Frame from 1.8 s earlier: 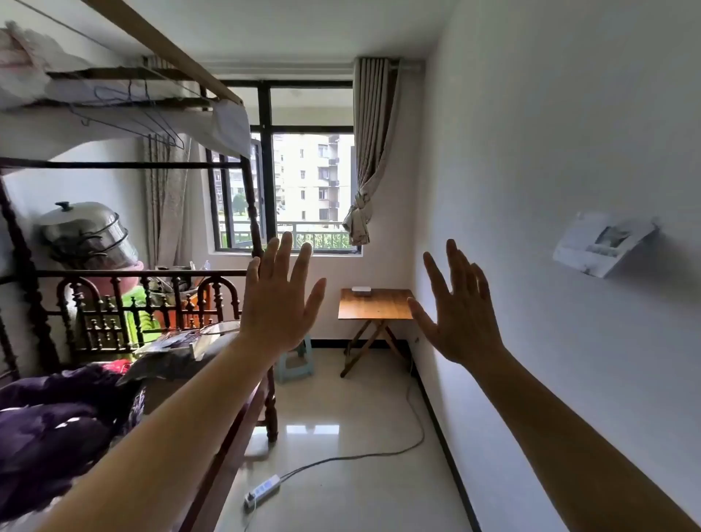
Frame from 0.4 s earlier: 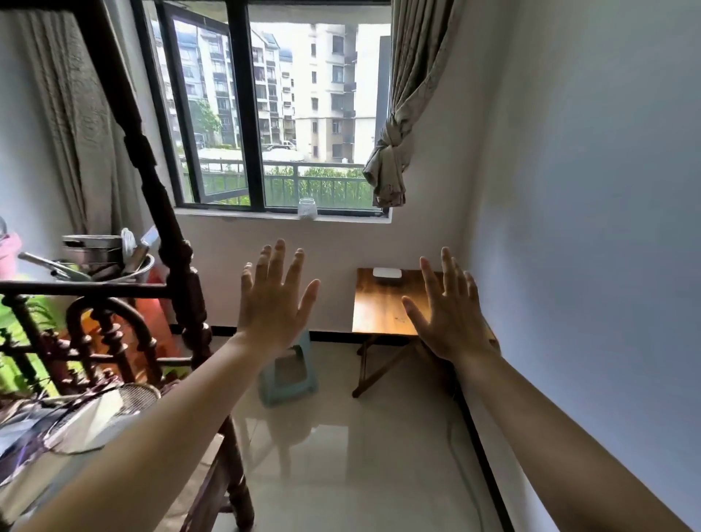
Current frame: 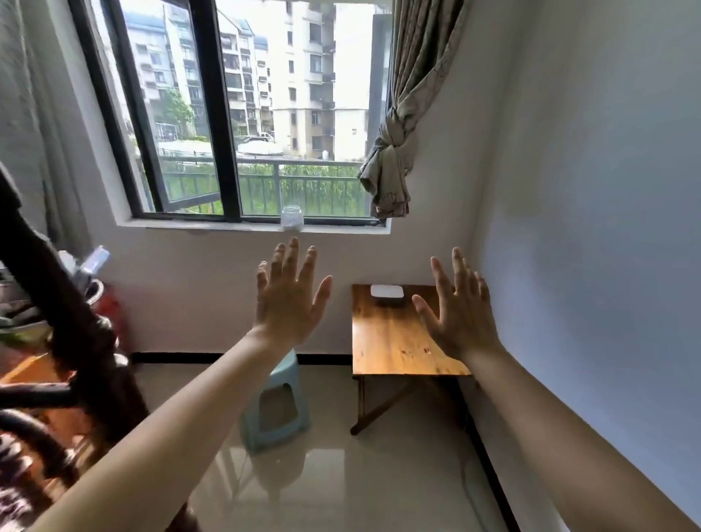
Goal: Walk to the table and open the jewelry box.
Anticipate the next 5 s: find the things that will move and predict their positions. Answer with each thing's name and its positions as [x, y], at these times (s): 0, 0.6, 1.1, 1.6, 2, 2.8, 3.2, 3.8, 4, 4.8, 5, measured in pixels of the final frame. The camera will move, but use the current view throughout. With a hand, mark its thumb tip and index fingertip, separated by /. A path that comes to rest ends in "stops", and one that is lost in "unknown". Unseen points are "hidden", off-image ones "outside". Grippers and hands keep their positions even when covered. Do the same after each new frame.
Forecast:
clear jewelry box with white lid: [387, 294] [387, 294] [387, 294] [387, 294] [387, 294] [387, 294] [388, 294] [369, 309] stops
left hand: [328, 277]/[310, 249] [355, 225]/[347, 210] [370, 223]/[365, 214] [394, 241]/[395, 241] [393, 247]/[397, 247] [382, 289]/[381, 282] [379, 289]/[382, 284] [367, 296]/[376, 300] [365, 302]/[376, 304] [380, 295]/[383, 296] [380, 299]/[382, 302]
right hand: [417, 296]/[436, 258] [401, 237]/[413, 220] [405, 232]/[416, 220] [417, 250]/[431, 246] [414, 257]/[430, 256] [395, 296]/[406, 298] [395, 297]/[408, 302] [369, 312]/[381, 320] stops

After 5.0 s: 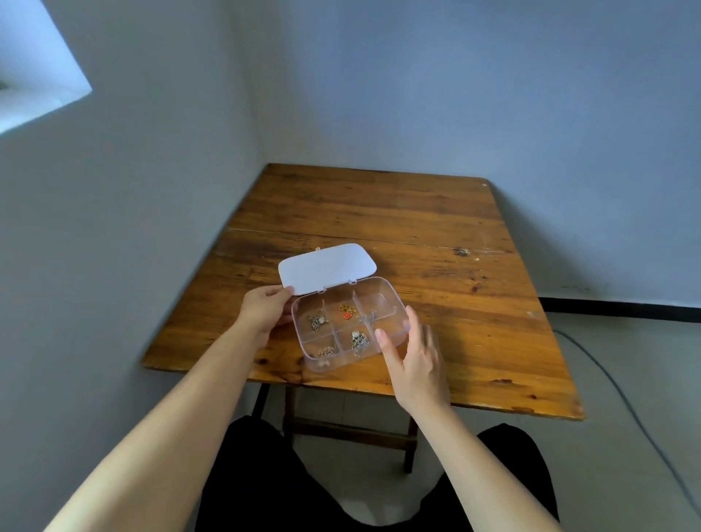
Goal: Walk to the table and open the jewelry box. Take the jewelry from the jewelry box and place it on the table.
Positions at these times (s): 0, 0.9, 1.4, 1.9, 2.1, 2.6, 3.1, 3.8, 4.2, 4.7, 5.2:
silver necklace with round pendant: [317, 321] hidden hidden [322, 263] [379, 243] [473, 332] [456, 343] stops
gold necklace with orange pendant: [347, 313] hidden hidden [402, 244] [460, 252] [508, 337] [500, 353] stops
thin rose-gold chain necklace: [325, 353] [325, 353] [325, 353] [325, 353] [325, 353] [325, 353] [325, 353] [325, 353] [317, 343] [306, 329] [345, 275]
chunky silver chain necklace: [359, 341] [359, 341] [359, 341] [359, 341] [359, 341] [359, 341] [359, 341] [359, 341] [351, 337] [340, 331] [429, 242]
left hand: [291, 289]/[290, 289] [301, 318]/[305, 312] [306, 308]/[310, 307] [308, 229]/[316, 231] [366, 221]/[372, 223] [466, 307]/[469, 309] [429, 279]/[434, 277] [327, 352]/[332, 337] [307, 330]/[310, 327] [298, 303]/[300, 305] [343, 193]/[346, 198]
right hand: [382, 332]/[408, 304] [352, 306]/[344, 303] [345, 302]/[342, 301] [416, 205]/[412, 206] [483, 201]/[478, 203] [521, 297]/[517, 295] [506, 302]/[496, 297] [369, 328]/[354, 320] [367, 322]/[360, 322] [343, 308]/[334, 294] [443, 229]/[443, 209]

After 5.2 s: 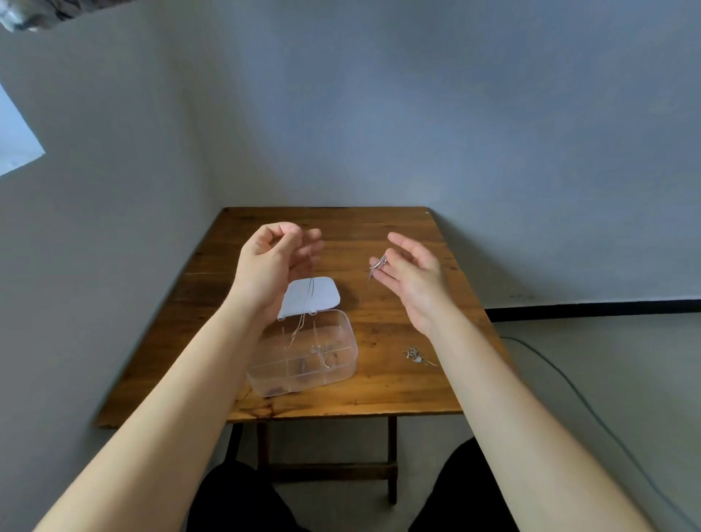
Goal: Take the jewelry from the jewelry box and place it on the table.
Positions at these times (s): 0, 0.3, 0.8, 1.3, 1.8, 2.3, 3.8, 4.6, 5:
thin rose-gold chain necklace: [306, 302] [384, 269] [384, 339] stops
chunky silver chain necklace: [378, 265] [423, 268] [422, 325] [423, 333] stops
thin silver pendant necklace: [326, 358] [326, 358] [326, 358] [326, 358] [326, 358] hidden [388, 263] [419, 304] [419, 306]
left hand: [296, 230]/[300, 233] [358, 180]/[359, 183] [386, 298]/[388, 298] [370, 295]/[372, 298] [285, 336]/[286, 324] [280, 343]/[286, 331] [291, 323]/[290, 314] [376, 327]/[379, 318] [383, 320]/[378, 312]
right hand: [388, 253]/[387, 236] [435, 252]/[434, 236] [430, 313]/[426, 298] [436, 309]/[425, 296] [346, 344]/[329, 348] [332, 361]/[335, 362] [394, 256]/[392, 244] [436, 300]/[422, 291] [448, 309]/[431, 295]

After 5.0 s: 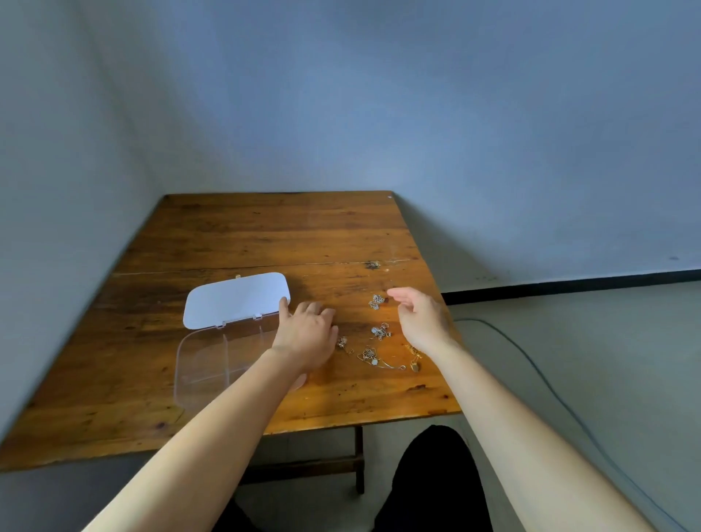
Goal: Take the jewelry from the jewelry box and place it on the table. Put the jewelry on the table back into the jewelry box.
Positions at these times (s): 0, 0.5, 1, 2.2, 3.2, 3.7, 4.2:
silver necklace with round pendant: [371, 358] [371, 358] [370, 360] [292, 292] [199, 326] [203, 359] hidden
gold necklace with orange pendant: [414, 359] [414, 359] [411, 357] [402, 272] [227, 296] [240, 351] hidden
left hand: [335, 321]/[332, 311] [370, 372]/[371, 341] [367, 374]/[359, 359] [286, 263]/[284, 255] [189, 314]/[189, 308] [191, 336]/[197, 324] [274, 316]/[279, 308]
right hand: [405, 305]/[388, 291] [421, 371]/[417, 359] [413, 370]/[415, 366] [399, 248]/[404, 231] [227, 267]/[230, 252] [248, 331]/[240, 325] [380, 303]/[365, 299]

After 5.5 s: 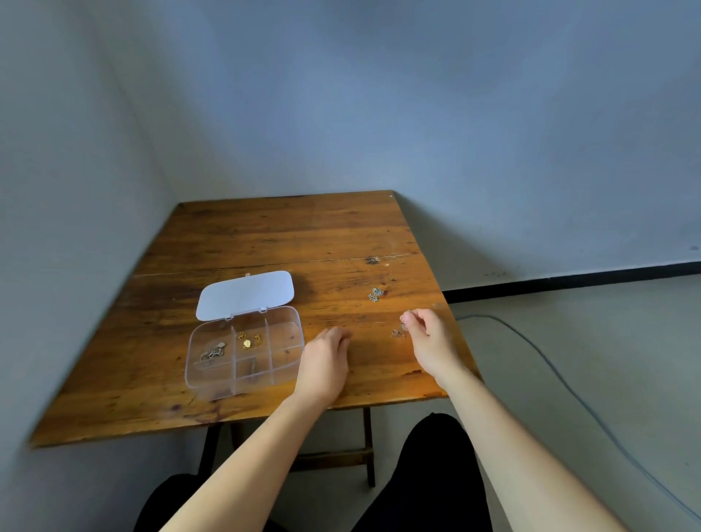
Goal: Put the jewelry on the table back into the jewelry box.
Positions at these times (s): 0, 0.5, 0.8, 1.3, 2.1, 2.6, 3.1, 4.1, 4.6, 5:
thin rose-gold chain necklace: hidden [286, 305] [231, 293] [177, 324] [179, 333] [215, 376] [219, 383] stops
chunky silver chain necklace: [401, 329] [375, 286] [325, 261] [255, 320] [250, 372] stops
thin silver pendant necklace: [376, 294] [376, 294] [376, 294] [376, 294] [376, 294] [376, 294] [376, 294] [382, 278] [386, 270] [369, 196]
left hand: [341, 336]/[347, 327] [259, 258]/[269, 259] [188, 224]/[201, 223] [140, 238]/[153, 237] [149, 250]/[159, 249] [207, 363]/[209, 360] [256, 323]/[254, 306] [345, 322]/[341, 304] [340, 285]/[337, 282] [337, 268]/[338, 267]
right hand: [408, 313]/[405, 315] [384, 273]/[380, 274] [333, 244]/[331, 248] [257, 300]/[253, 306] [268, 347]/[258, 358] [266, 346]/[261, 339] [344, 310]/[337, 302] [372, 294]/[373, 292] [386, 228]/[383, 234] [373, 171]/[368, 176]

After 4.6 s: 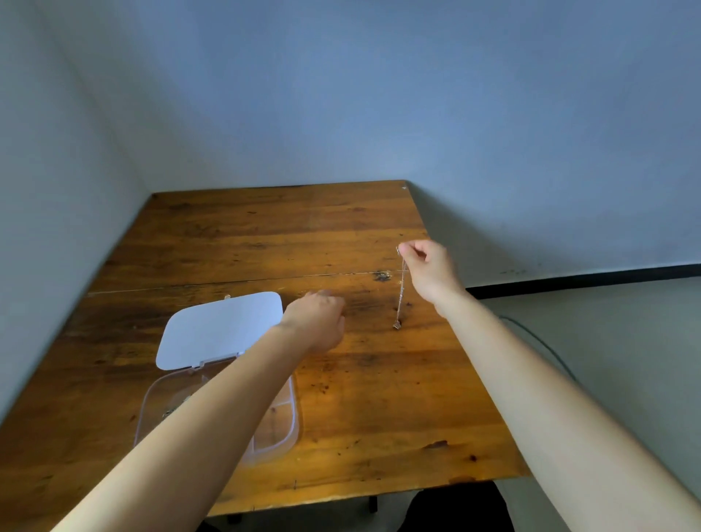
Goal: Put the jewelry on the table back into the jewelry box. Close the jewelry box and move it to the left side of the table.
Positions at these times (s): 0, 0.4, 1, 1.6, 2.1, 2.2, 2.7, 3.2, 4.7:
clear jewelry box with white lid: [217, 406] [217, 406] [217, 406] [217, 406] [217, 406] [220, 408] [208, 417] [215, 430] [21, 369]
thin silver pendant necklace: [401, 296] [383, 199] [371, 243] [373, 251] stops
left hand: [343, 315]/[339, 307] [340, 288]/[341, 284] [340, 288]/[343, 280] [235, 317]/[219, 286] [161, 347]/[145, 346] [156, 339]/[152, 344] [111, 351]/[138, 344] [136, 455]/[145, 404] [101, 367]/[68, 337]
right hand: [403, 243]/[398, 249] [388, 167]/[381, 172] [390, 245]/[386, 241] [330, 298]/[328, 280] [279, 362]/[291, 337] [284, 360]/[292, 338] [292, 351]/[287, 340] [302, 353]/[292, 354] [226, 430]/[242, 378]

